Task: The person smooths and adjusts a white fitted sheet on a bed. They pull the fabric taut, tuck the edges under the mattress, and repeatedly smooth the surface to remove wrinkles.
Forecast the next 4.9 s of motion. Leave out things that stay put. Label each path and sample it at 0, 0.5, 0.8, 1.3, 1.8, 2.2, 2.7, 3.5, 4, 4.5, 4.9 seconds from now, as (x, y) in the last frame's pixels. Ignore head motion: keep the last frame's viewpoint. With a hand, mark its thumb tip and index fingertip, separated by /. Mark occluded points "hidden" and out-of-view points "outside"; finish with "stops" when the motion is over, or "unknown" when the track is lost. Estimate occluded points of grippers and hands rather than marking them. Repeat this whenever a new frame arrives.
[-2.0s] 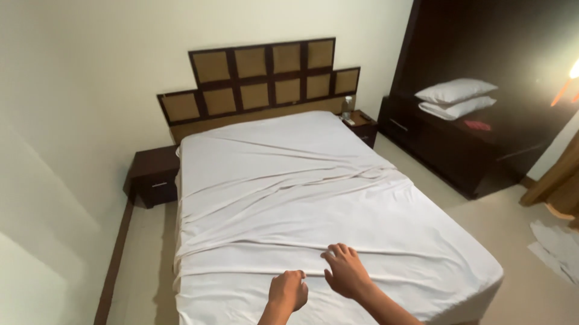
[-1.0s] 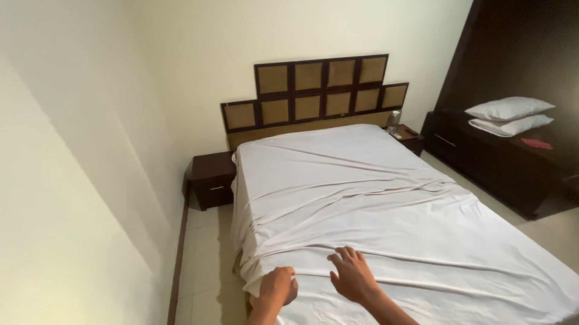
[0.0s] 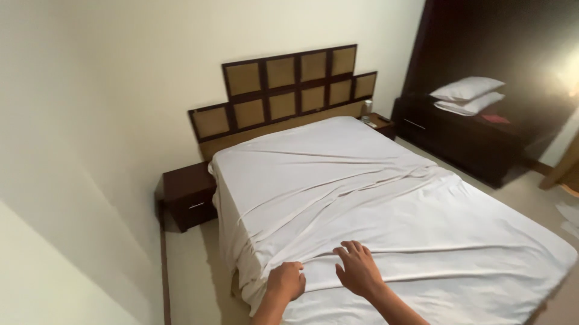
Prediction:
left hand: (303, 275)/(302, 268) (292, 268)/(293, 262) (297, 274)/(298, 268) (313, 273)/(315, 271) (284, 242)/(287, 244) (266, 217)/(269, 219) (257, 204)/(260, 207) (235, 176)/(240, 179) (229, 150)/(229, 155) (227, 133)/(230, 129) (223, 127)/(226, 124)
right hand: (338, 265)/(336, 249) (329, 275)/(331, 259) (338, 281)/(339, 263) (350, 283)/(352, 268) (314, 257)/(319, 244) (292, 231)/(294, 218) (282, 208)/(284, 197) (250, 179)/(254, 171) (246, 153)/(249, 143) (239, 138)/(246, 131) (234, 137)/(241, 129)

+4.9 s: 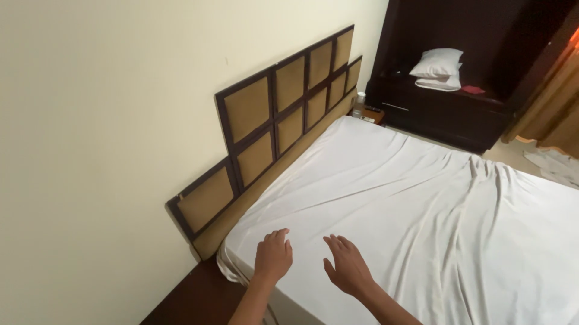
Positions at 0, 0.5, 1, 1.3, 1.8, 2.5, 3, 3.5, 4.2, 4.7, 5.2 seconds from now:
left hand: (288, 241)/(286, 231) (271, 218)/(266, 212) (267, 230)/(261, 222) (267, 241)/(261, 233) (265, 243)/(260, 236) (284, 246)/(270, 247) (298, 273)/(296, 275) (265, 261)/(263, 263) (277, 241)/(268, 240) (269, 242)/(264, 242) (264, 238)/(266, 240)
right hand: (327, 260)/(328, 237) (301, 226)/(302, 206) (283, 232)/(285, 213) (280, 244)/(282, 226) (278, 241)/(279, 227) (288, 247)/(276, 236) (297, 267)/(287, 268) (270, 255)/(260, 246) (282, 236)/(276, 224) (270, 237)/(265, 225) (275, 226)/(270, 211)

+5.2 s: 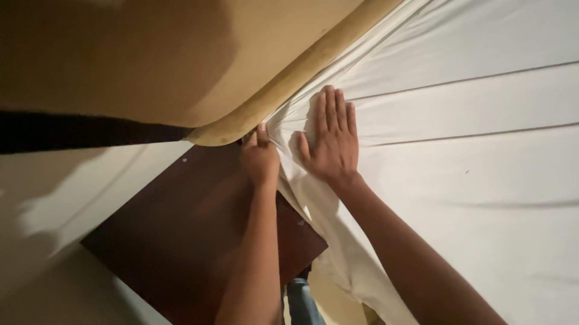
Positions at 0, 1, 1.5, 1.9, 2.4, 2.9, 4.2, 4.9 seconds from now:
left hand: (261, 123)/(264, 126) (325, 126)/(324, 96) (401, 146)/(422, 106) (407, 160)/(419, 116) (392, 145)/(399, 114) (383, 164)/(407, 126) (359, 111)/(363, 83) (366, 206)/(371, 172)
right hand: (299, 133)/(324, 92) (365, 108)/(395, 77) (466, 97)/(517, 73) (450, 117)/(500, 91) (428, 113)/(473, 91) (430, 111)/(483, 96) (372, 93)/(388, 70) (376, 179)/(407, 158)

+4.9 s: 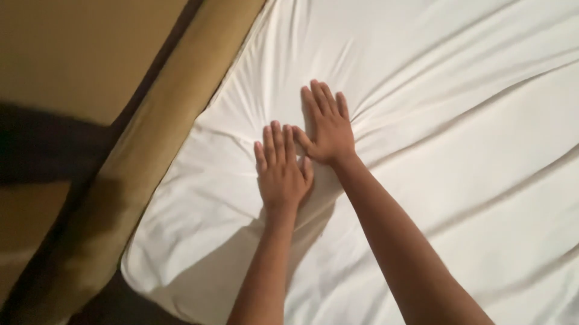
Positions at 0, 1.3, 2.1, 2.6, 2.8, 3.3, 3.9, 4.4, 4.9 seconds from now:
left hand: (305, 157)/(285, 125) (316, 267)/(306, 233) (297, 312)/(270, 289) outside outside/(313, 323) outside outside outside outside
right hand: (293, 127)/(306, 86) (321, 260)/(329, 225) (310, 323)/(308, 288) outside outside/(327, 320) outside outside outside outside

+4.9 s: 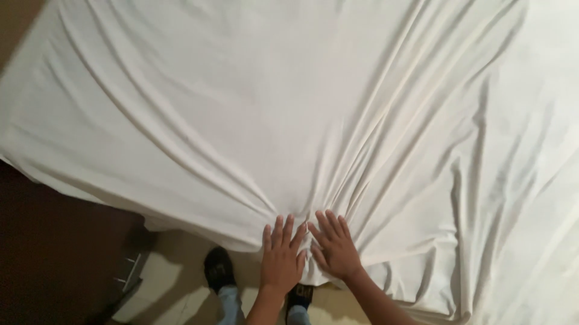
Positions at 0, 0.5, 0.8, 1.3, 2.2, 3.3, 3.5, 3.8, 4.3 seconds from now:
left hand: (305, 251)/(305, 221) (275, 231)/(284, 212) (258, 198)/(261, 188) (264, 264)/(267, 250) (347, 292)/(341, 283) outside outside outside outside
right hand: (313, 246)/(310, 222) (307, 274)/(313, 252) (339, 262)/(344, 234) outside/(356, 302) outside outside outside outside outside

